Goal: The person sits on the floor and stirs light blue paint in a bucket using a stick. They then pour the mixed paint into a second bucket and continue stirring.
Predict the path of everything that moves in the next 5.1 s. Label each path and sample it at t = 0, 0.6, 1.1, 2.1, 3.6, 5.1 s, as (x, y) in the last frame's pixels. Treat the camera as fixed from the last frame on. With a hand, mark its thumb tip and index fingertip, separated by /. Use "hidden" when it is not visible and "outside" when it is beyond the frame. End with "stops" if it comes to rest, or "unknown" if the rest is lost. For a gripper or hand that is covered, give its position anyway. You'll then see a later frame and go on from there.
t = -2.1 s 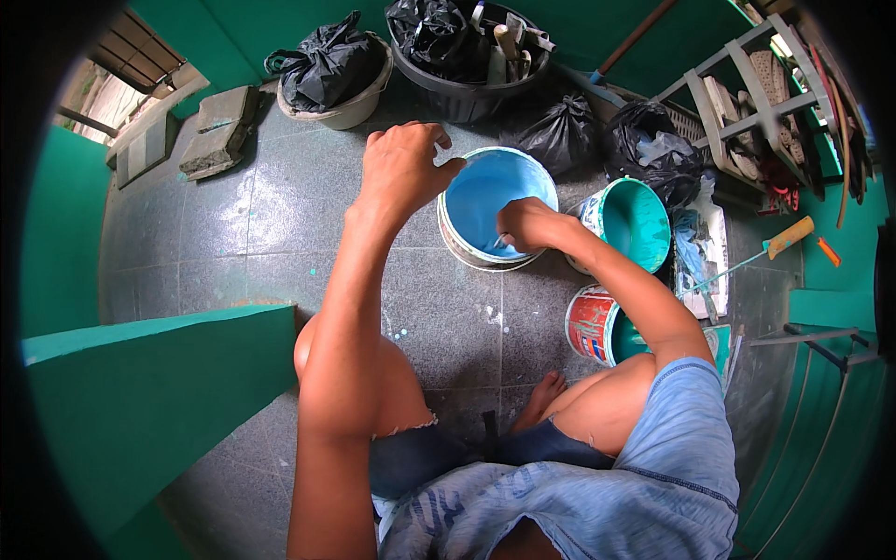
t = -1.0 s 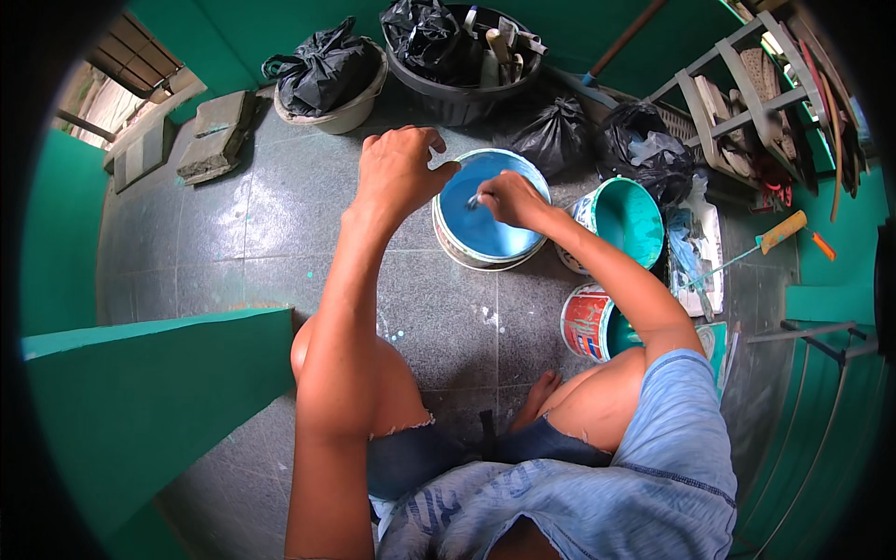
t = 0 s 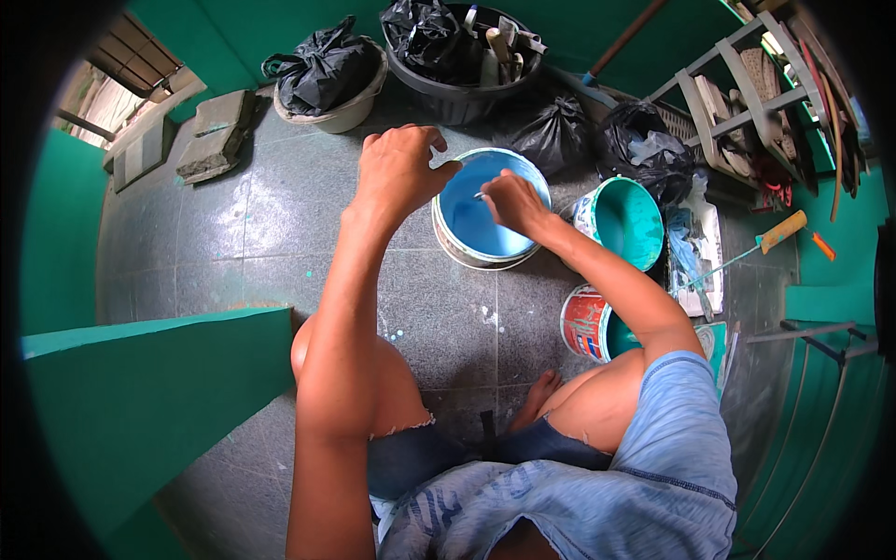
flat stirring stick coated in blue paint: (479, 196) (494, 194) (489, 193) (487, 189) (532, 171) (549, 195)
right hand: (493, 202)/(492, 204) (507, 201)/(504, 200) (497, 201)/(498, 201) (501, 195)/(499, 195) (581, 167)/(578, 161) (600, 203)/(598, 192)

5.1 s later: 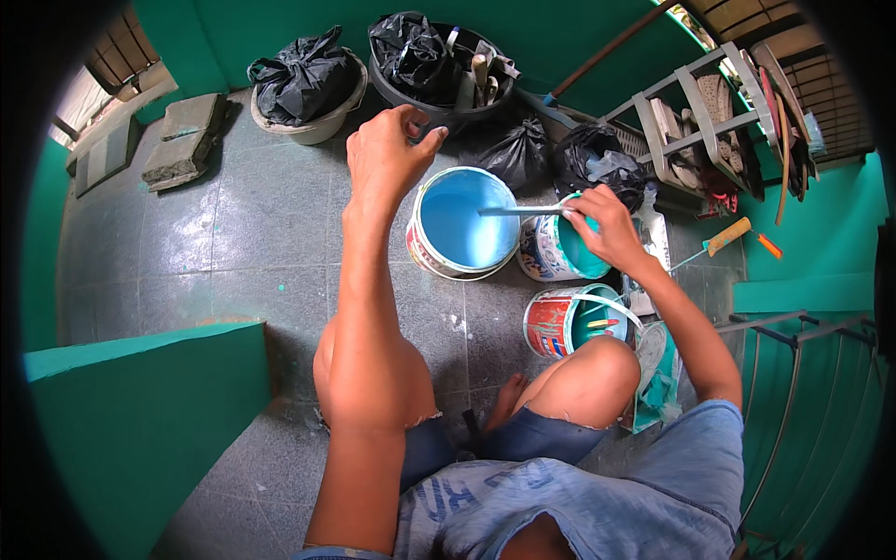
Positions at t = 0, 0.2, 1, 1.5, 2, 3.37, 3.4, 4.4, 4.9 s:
flat stirring stick coated in blue paint: (526, 211) (517, 214) (507, 239) (531, 264) (523, 229) (663, 318) (666, 327) hidden hidden
left hand: (443, 136)/(422, 122) (446, 136)/(425, 122) (455, 143)/(434, 129) (450, 146)/(429, 133) (455, 147)/(436, 135) (422, 174)/(410, 163) (424, 174)/(412, 163) (436, 187)/(422, 171) (447, 206)/(436, 187)
right hand: (572, 219)/(570, 210) (549, 213)/(556, 220) (543, 252)/(541, 245) (568, 283)/(555, 270) (563, 227)/(562, 236) (666, 357)/(657, 353) (663, 359)/(654, 355) (664, 291)/(656, 292) (542, 263)/(539, 252)

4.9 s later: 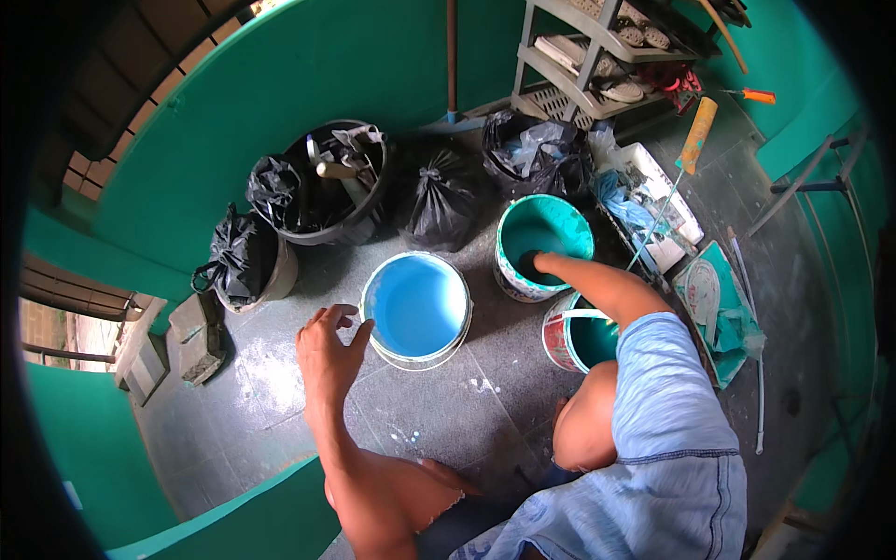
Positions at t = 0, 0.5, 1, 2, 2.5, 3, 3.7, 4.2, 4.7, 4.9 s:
paint roller with red handle: hidden hidden hidden hidden (729, 89) (729, 89) (729, 89) (726, 108) (753, 105) (757, 104)
paint roller with bright orange handle: (753, 95) (753, 95) (753, 95) (753, 95) (753, 95) (753, 95) (753, 95) (733, 101) (754, 101) (758, 105)
left hand: (368, 326)/(351, 315) (397, 338)/(385, 320) (397, 399)/(391, 389) outside outside (850, 362)/(827, 376) (841, 254)/(832, 268) (771, 139)/(763, 146) (700, 104)/(696, 118) (682, 96)/(677, 112)
right hand: (541, 274)/(534, 263) (552, 262)/(544, 255) (548, 245)/(539, 231) (829, 468)/(834, 457) (849, 424)/(846, 426) (862, 341)/(861, 346) (734, 99)/(735, 88) (733, 111)/(729, 113) (773, 115)/(759, 115) (784, 116)/(767, 118)

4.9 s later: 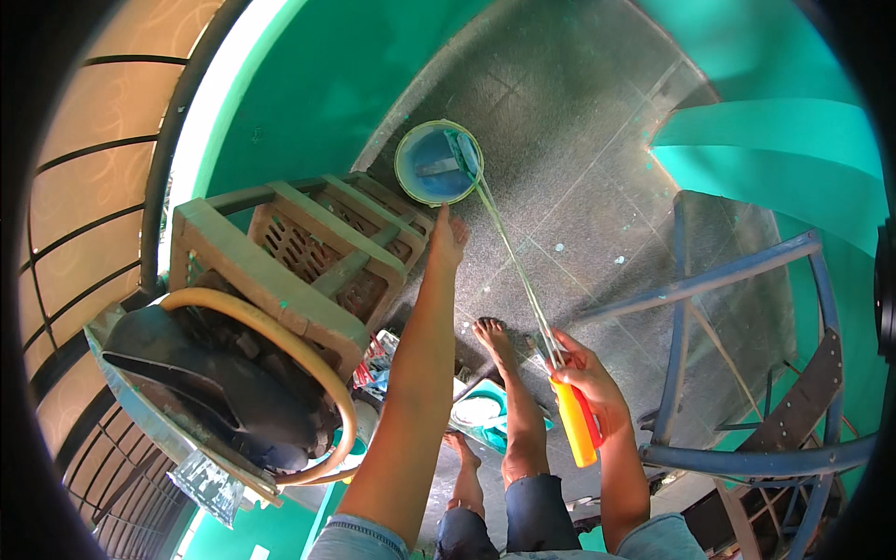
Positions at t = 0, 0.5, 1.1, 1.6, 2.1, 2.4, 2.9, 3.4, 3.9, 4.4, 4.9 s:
paint bucket with yellowish rim: (438, 162) (439, 165) (519, 265) (465, 443) (440, 498) (466, 516) (496, 518) (449, 526) (398, 517) (385, 485) (375, 463)
paint roller with red handle: (532, 301) (521, 292) (549, 421) outside outside outside (560, 541) (448, 549) (382, 535) (365, 505) (351, 493)
paint roller with bright orange handle: (531, 308) (519, 302) (553, 430) outside outside outside (559, 556) (463, 559) (390, 543) (373, 513) (359, 498)
flat whitish stirring stick: (437, 167) (437, 167) hidden hidden hidden hidden (494, 531) (446, 536) (397, 526) (384, 493) (373, 469)
left hand: (441, 203)/(448, 213) (449, 198)/(443, 197) (499, 298)/(483, 287) (456, 453)/(437, 439) (426, 502)/(412, 492) (446, 512)/(435, 504) (477, 522)/(464, 516) (448, 535)/(441, 532) (403, 529)/(396, 525) (386, 499)/(379, 495) (378, 478)/(374, 474)
right hand: (552, 377)/(544, 331) (553, 409)/(549, 355) (572, 526)/(571, 475) outside outside outside outside/(555, 555) (504, 553)/(501, 541) (443, 540)/(437, 525) (373, 521)/(366, 504) (389, 488)/(391, 484)

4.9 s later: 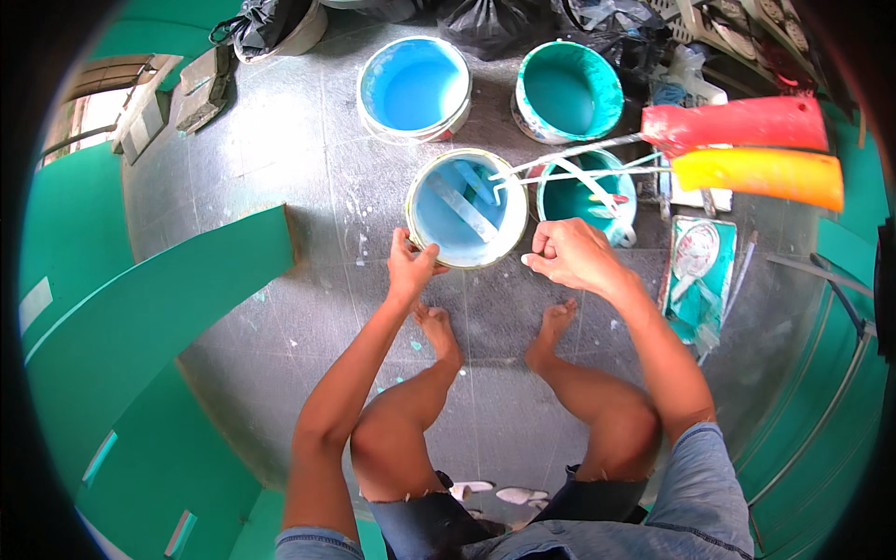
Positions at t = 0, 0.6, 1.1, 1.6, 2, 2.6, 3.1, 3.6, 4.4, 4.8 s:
paint roller with red handle: (633, 137) (536, 125) (459, 112) (557, 172) (728, 184) (836, 195) (800, 221) (723, 171) (730, 131) (725, 124)
paint roller with bright orange handle: (655, 169) (599, 173) (510, 139) (597, 235) (736, 274) (843, 250) (807, 277) (745, 215) (764, 189) (780, 197)
flat whitish stirring stick: (466, 210) (460, 219) (460, 228) stops
white plastic bucket handle: (588, 182) (588, 182) (588, 182) (588, 182) (588, 182) (607, 195) (555, 241) (552, 254) (556, 265) (556, 265)
left hand: (434, 246)/(419, 234) (421, 248)/(412, 226) (446, 146)/(467, 88) (401, 147)/(437, 81) (355, 143)/(366, 89) (592, 259)/(625, 247) (539, 270)/(547, 253) (521, 278)/(526, 261) (525, 262)/(527, 246) (520, 244)/(521, 230)
right hand: (536, 260)/(552, 253) (573, 227)/(587, 133) (456, 148)/(460, 119) (557, 223)/(542, 178) (868, 328)/(838, 251) unknown

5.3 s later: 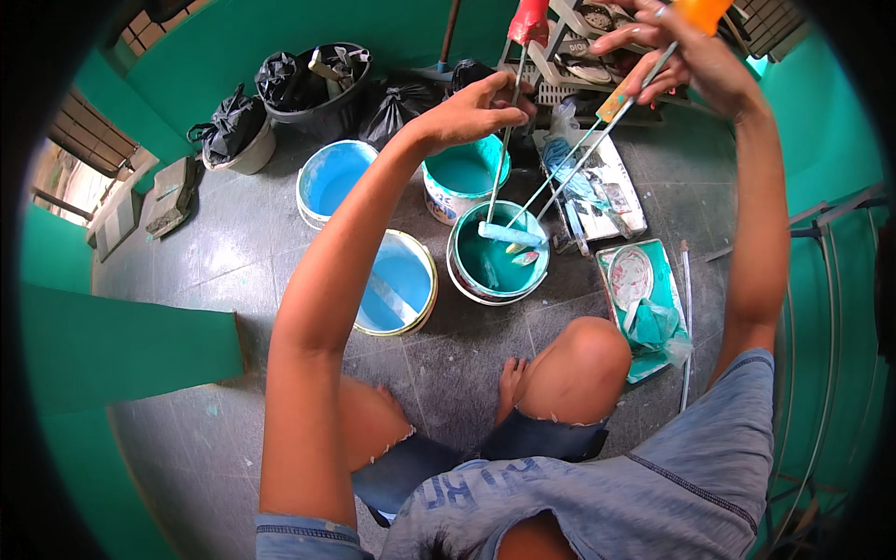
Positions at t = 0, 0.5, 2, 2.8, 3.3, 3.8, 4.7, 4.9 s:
paint roller with red handle: (515, 95) (419, 107) (507, 126) stops
paint roller with bright orange handle: (629, 104) (583, 45) (526, 118) (538, 108) stops
flat whitish stirring stick: (393, 301) (393, 301) (393, 301) (383, 297) (388, 270) (443, 268) (605, 233) (593, 230)
left hand: (524, 118)/(529, 89) (422, 102)/(432, 107) (350, 229)/(358, 215) (439, 389)/(429, 371) (431, 386)/(419, 368) (426, 388)/(416, 367) (437, 372)/(427, 351) (434, 359)/(423, 330)
right hand: (647, 2)/(607, 4) outside (497, 101)/(498, 103) (406, 323)/(405, 305) (435, 283)/(438, 260) (475, 279)/(489, 273) (626, 248)/(605, 254) (616, 244)/(597, 256)

